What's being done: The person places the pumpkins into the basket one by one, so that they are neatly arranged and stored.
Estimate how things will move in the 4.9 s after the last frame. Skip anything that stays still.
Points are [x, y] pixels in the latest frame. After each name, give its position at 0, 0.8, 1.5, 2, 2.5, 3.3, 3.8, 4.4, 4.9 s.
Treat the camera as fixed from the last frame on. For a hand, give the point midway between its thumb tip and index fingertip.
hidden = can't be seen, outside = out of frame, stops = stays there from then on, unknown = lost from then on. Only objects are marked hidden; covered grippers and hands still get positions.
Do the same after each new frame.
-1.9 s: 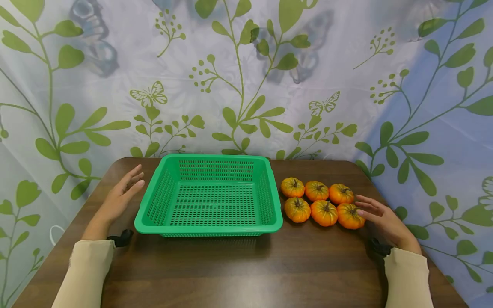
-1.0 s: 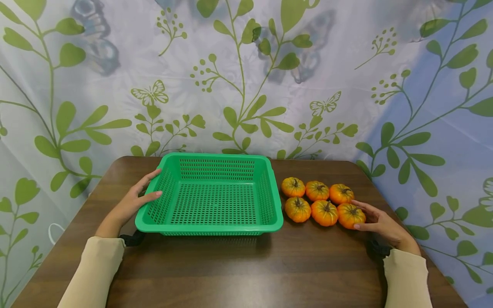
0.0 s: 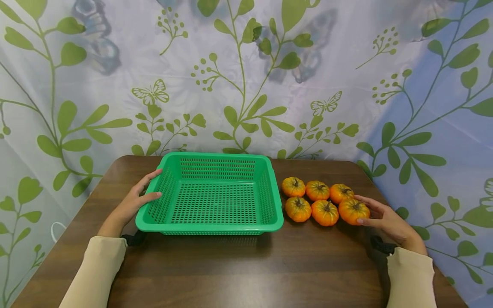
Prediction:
small orange pumpkin: [354, 211] [352, 202] [343, 197] [334, 197] [327, 198] [312, 192] [304, 189] [295, 182] [285, 179]
right hand: [359, 208] [358, 198] [349, 194] [339, 195] [332, 195] [318, 189] [310, 186] [302, 179] [290, 174]

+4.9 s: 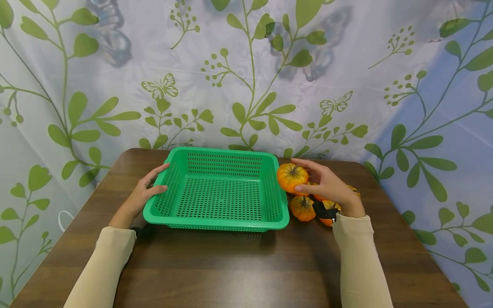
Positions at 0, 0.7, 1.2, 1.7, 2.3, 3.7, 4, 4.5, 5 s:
small orange pumpkin: [292, 178] [270, 177] [255, 174] [238, 173] [224, 173] [194, 171] [196, 175] [196, 180] [194, 180]
right hand: [297, 174] [275, 173] [259, 170] [243, 170] [227, 169] [198, 168] [200, 172] stops

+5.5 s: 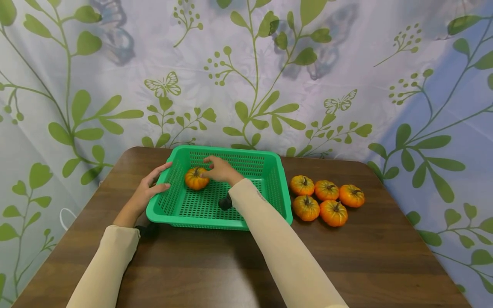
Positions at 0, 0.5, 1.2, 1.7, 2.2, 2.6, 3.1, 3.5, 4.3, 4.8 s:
right hand: [204, 168] [201, 158] [208, 159] [220, 166] [238, 169] [258, 168] [279, 172] [294, 176] [319, 186] [336, 193]

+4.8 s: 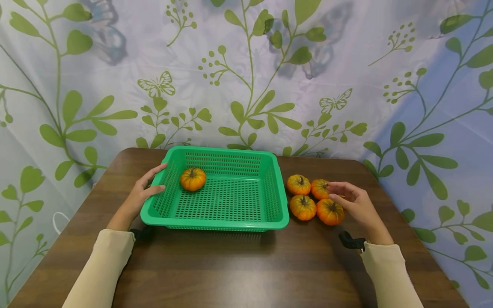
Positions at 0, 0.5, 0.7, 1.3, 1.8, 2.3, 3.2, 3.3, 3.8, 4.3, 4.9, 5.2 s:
small orange pumpkin: [330, 212] [330, 212] [330, 212] [330, 212] [331, 212] [332, 212] [335, 207] [334, 207] [327, 205] [316, 199] [298, 192] [292, 191]
right hand: [332, 192] [341, 196] [344, 198] [341, 208] [337, 212] [339, 212] [342, 208] [340, 207] [334, 204] [323, 197] [307, 191] [301, 190]

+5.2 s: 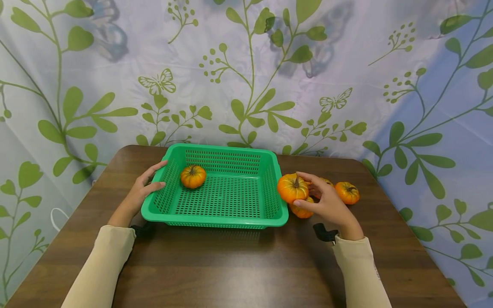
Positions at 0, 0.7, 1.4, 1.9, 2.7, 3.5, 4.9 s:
small orange pumpkin: [293, 188] [279, 186] [265, 182] [250, 173] [231, 169] [220, 168] [217, 176]
right hand: [300, 188] [286, 185] [270, 180] [255, 171] [236, 167] [224, 166] [222, 174]

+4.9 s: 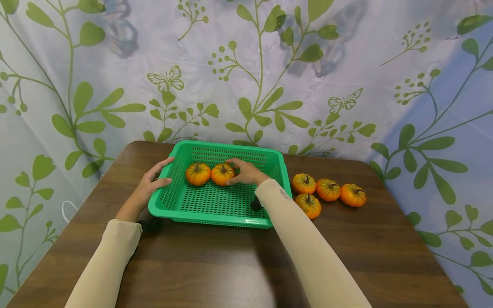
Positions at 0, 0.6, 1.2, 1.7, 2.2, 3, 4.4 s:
right hand: [228, 173] [229, 169] [234, 159] [241, 152] [250, 157] [283, 169] [315, 182]

